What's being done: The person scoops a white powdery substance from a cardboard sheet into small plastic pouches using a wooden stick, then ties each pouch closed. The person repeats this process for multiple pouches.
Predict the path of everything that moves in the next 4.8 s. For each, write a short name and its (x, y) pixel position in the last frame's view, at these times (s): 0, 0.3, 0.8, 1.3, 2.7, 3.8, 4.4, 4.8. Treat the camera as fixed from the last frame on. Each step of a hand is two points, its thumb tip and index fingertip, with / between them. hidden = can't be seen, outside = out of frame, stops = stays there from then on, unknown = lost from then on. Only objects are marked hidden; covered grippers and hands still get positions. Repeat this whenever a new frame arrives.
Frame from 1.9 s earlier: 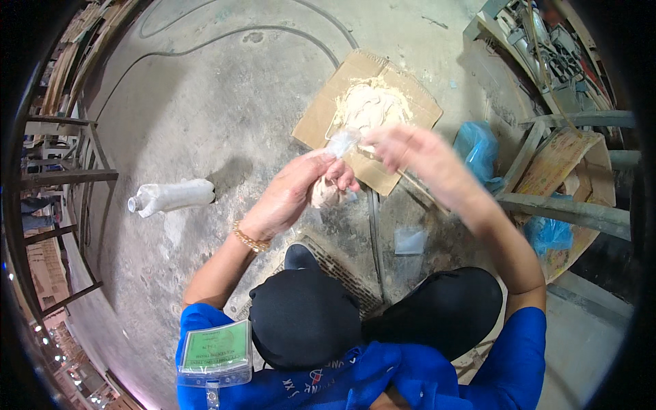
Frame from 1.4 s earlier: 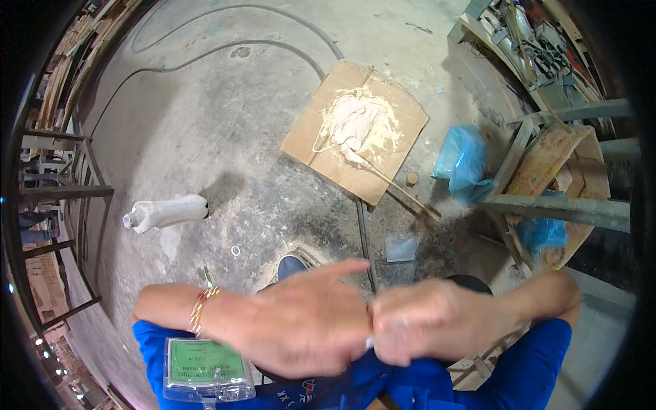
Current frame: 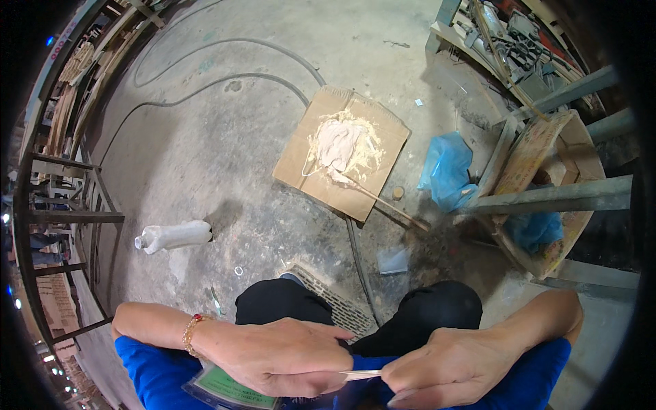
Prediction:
knotted plastic pouch of paste: (355, 375) (340, 260) (350, 218) (342, 211) (331, 226) (340, 209) (337, 226) (338, 220)
left hand: (331, 389)/(327, 381) (362, 236)/(349, 261) (357, 190)/(362, 199) (341, 190)/(349, 191) (346, 209)/(346, 215) (350, 208)/(348, 205) (342, 212)/(351, 210) (338, 203)/(347, 197)
right hand: (397, 409)/(406, 402) (433, 174)/(401, 199) (394, 172)/(392, 172) (362, 204)/(363, 201) (351, 215)/(349, 212) (354, 207)/(358, 202) (353, 209)/(356, 200) (354, 204)/(352, 198)

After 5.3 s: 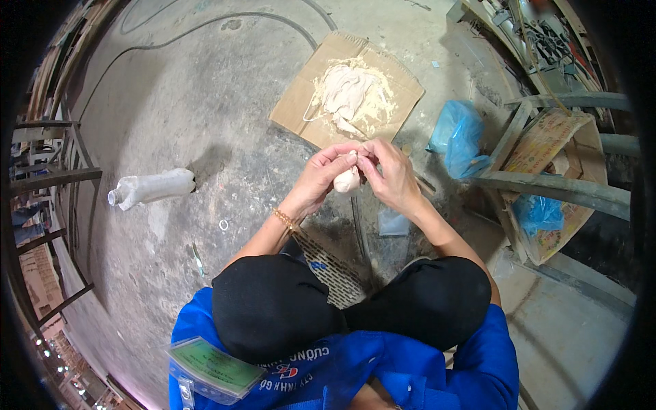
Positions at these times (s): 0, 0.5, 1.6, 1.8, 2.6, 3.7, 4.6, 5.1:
knotted plastic pouch of paste: (346, 177) (326, 186) (354, 173) (358, 176) (304, 145) (224, 145) stops
wooden stick: (418, 177) (418, 177) (418, 177) (418, 177) (418, 177) (418, 177) (379, 148) (377, 126)
brown cardboard sheet: (347, 96) (347, 96) (347, 96) (347, 96) (347, 96) (347, 96) (347, 96) (337, 112)
left hand: (354, 155)/(360, 150) (333, 158)/(336, 161) (354, 172)/(348, 180) (355, 183)/(346, 191) (299, 143)/(308, 135) (220, 145)/(227, 137) (315, 154)/(316, 151) (309, 149)/(310, 147)
right hand: (363, 160)/(367, 153) (358, 159)/(363, 154) (362, 161)/(368, 171) (365, 164)/(374, 175) (373, 156)/(369, 157) (377, 159)/(373, 157) (395, 167)/(399, 153) (394, 147)/(387, 135)

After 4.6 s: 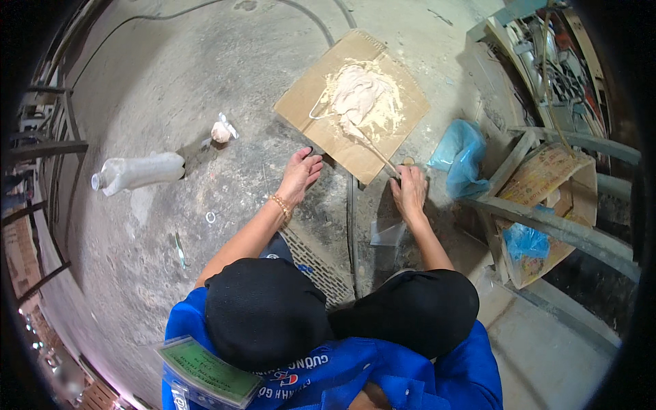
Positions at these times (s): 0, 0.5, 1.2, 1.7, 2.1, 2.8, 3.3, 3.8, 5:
open clear plastic pouch: (387, 233) (387, 233) (387, 233) (387, 233) (387, 233) (388, 237) (385, 208) (364, 174) (376, 155)
wooden stick: (384, 160) (388, 140) (390, 127) (396, 144) (393, 147) (399, 158) stops
brown cardboard sheet: (353, 104) (345, 114) (352, 118) (349, 119) (349, 118) (355, 114) stops
left hand: (316, 154)/(317, 151) (309, 149)/(311, 146) (312, 150)/(313, 149) (309, 150)/(309, 151) (307, 151)/(307, 151) (306, 152)/(302, 161) (378, 222)/(384, 211) (358, 170)/(366, 176) (373, 164)/(375, 136)
right hand: (394, 178)/(400, 166) (398, 159)/(392, 146) (399, 143)/(394, 134) (404, 158)/(400, 149) (399, 163)/(395, 153) (392, 230)/(400, 219) (398, 205)/(396, 214) (405, 162)/(382, 163) (382, 156)/(388, 151)

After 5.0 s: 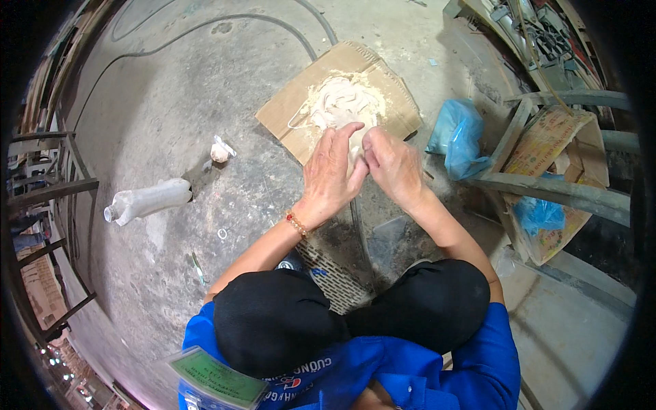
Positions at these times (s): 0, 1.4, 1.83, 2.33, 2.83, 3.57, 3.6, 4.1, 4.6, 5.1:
open clear plastic pouch: (358, 150) (355, 172) (349, 167) (337, 161) (337, 180) (328, 153) (333, 154) (332, 160) (342, 169) (311, 159)
wooden stick: (424, 173) (424, 173) (424, 173) (424, 173) (424, 173) (424, 173) (424, 173) (424, 173) (424, 173) (380, 140)
left hand: (361, 158)/(358, 131) (343, 154)/(352, 156) (338, 165)/(331, 149) (324, 165)/(324, 137) (328, 178)/(334, 153) (326, 132)/(339, 135) (326, 133)/(341, 136) (321, 142)/(340, 137) (335, 155)/(352, 154) (302, 151)/(317, 142)
right hand: (370, 149)/(374, 143) (368, 145)/(367, 165) (362, 153)/(357, 165) (341, 184)/(336, 175) (344, 198)/(340, 194) (341, 178)/(337, 161) (342, 177)/(337, 161) (347, 168)/(344, 157) (351, 159)/(350, 151) (379, 147)/(383, 137)

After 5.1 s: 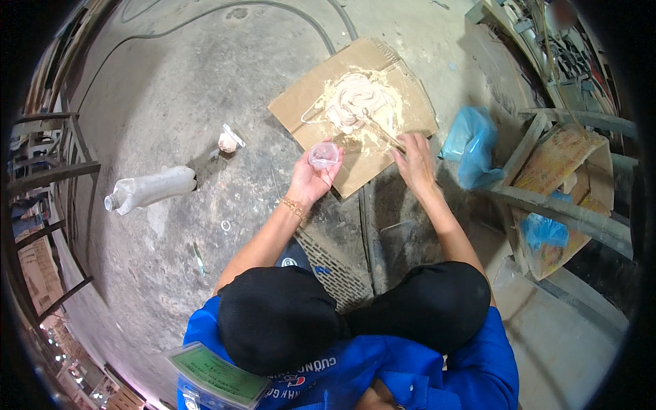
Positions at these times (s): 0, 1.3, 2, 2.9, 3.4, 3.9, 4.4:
open clear plastic pouch: (324, 156) (316, 166) (320, 138) (329, 106) (333, 96) stops
wooden stick: (396, 141) (374, 160) (445, 135) (450, 115) (452, 108) (443, 106) (433, 107)
left hand: (315, 146)/(330, 138) (306, 155)/(323, 148) (306, 132)/(322, 123) (313, 97)/(334, 83) (317, 87)/(338, 73) (316, 89)/(336, 76) (318, 89)/(340, 79)
right hand: (394, 149)/(399, 140) (388, 170)/(382, 163) (479, 168)/(470, 149) (485, 162)/(479, 139) (488, 158)/(481, 133) (485, 156)/(476, 131) (478, 153)/(467, 129)

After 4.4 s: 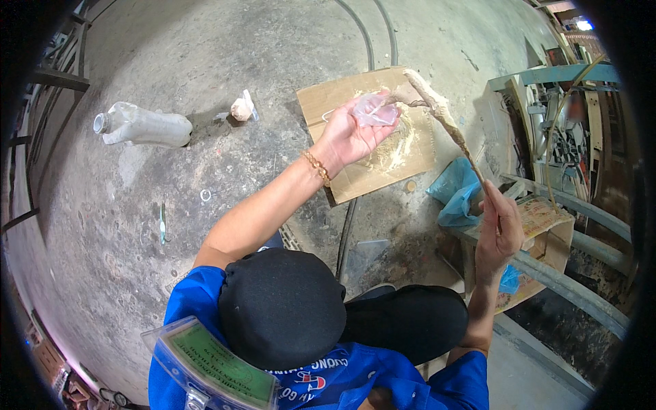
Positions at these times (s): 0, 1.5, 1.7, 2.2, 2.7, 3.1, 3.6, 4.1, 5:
open clear plastic pouch: (375, 111) (382, 127) (378, 127) (366, 131) (317, 163) (308, 169) stops
wooden stick: (468, 155) (432, 153) (429, 155) (428, 159) (403, 167) (390, 171) (394, 161) (377, 163) (381, 169)
left hand: (364, 96)/(388, 97) (372, 108)/(400, 114) (368, 111)/(397, 120) (357, 117)/(382, 121) (315, 150)/(333, 149) (306, 156)/(325, 156) stops
right hand: (489, 200)/(490, 181) (456, 189)/(453, 173) (451, 190)/(448, 174) (444, 192)/(437, 174) (415, 191)/(411, 175) (399, 190)/(395, 177) (402, 183)/(397, 169) (389, 178)/(383, 167) (393, 182)/(387, 174)

